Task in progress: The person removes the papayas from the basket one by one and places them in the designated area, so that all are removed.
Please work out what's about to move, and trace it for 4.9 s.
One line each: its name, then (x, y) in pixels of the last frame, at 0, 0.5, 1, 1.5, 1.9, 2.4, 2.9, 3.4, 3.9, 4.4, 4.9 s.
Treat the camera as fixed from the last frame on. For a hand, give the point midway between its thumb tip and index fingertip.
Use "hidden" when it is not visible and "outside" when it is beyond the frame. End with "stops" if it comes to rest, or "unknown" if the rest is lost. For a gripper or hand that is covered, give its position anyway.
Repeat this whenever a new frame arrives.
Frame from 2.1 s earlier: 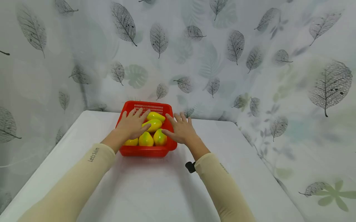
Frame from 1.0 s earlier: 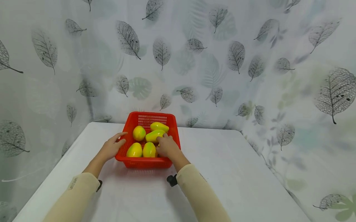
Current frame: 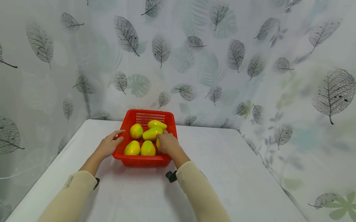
yellow papaya with green stripe and orange blush: (161, 144) (172, 122) (187, 128) (189, 138) (189, 143) stops
yellow papaya: (148, 149) (148, 149) (148, 149) (148, 149) (148, 149) (148, 149) (148, 149) (148, 149) (147, 148) (149, 146) (153, 139)
right hand: (159, 144) (171, 125) (186, 131) (188, 140) (187, 143) (187, 137) (168, 126) (150, 141) (147, 150) (149, 147) (153, 137)

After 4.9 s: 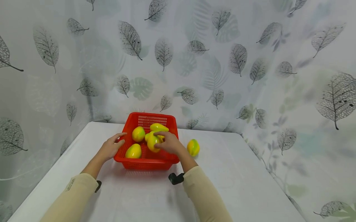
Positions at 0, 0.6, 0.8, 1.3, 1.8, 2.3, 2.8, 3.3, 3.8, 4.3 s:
yellow papaya: (154, 142) (166, 131) (172, 128) (189, 125) (205, 129) (210, 136) (211, 139) (211, 144) (210, 148) (209, 150)
right hand: (155, 140) (167, 129) (173, 126) (192, 123) (209, 127) (214, 133) (214, 137) (214, 141) (212, 145) (211, 147)

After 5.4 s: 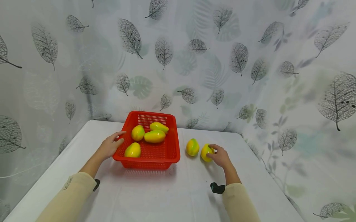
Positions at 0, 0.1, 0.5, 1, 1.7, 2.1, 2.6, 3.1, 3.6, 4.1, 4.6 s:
right hand: (209, 150) (209, 150) (209, 148) (203, 139) (187, 129) (178, 129) (166, 130) (155, 133) (148, 137) (142, 142) (136, 146)

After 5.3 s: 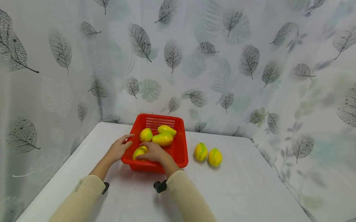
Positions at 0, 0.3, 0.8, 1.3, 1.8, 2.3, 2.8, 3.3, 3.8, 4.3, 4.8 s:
yellow papaya: (140, 154) (140, 154) (141, 154) (141, 153) (142, 151) (147, 149) (151, 146) (157, 142) (165, 140) (174, 138) (181, 137)
right hand: (139, 153) (138, 153) (137, 154) (138, 154) (140, 151) (146, 148) (149, 145) (155, 141) (163, 138) (173, 135) (181, 136)

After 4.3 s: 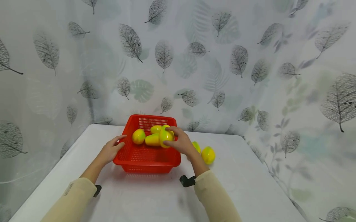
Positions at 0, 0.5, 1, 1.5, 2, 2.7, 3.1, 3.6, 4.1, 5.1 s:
yellow papaya: (166, 138) (174, 137) (181, 137) (189, 137) (195, 138) (203, 140) (208, 143) (213, 147) (220, 151) (223, 158)
right hand: (165, 135) (173, 135) (182, 136) (189, 136) (195, 137) (204, 138) (209, 141) (216, 144) (221, 148) (225, 155)

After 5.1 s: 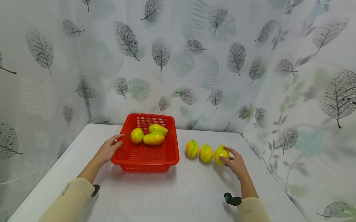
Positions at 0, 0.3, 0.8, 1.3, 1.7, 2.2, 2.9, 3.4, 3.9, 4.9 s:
right hand: (223, 152) (223, 154) (221, 156) (221, 156) (221, 154) (218, 147) (206, 139) (198, 135) (187, 131) (164, 123)

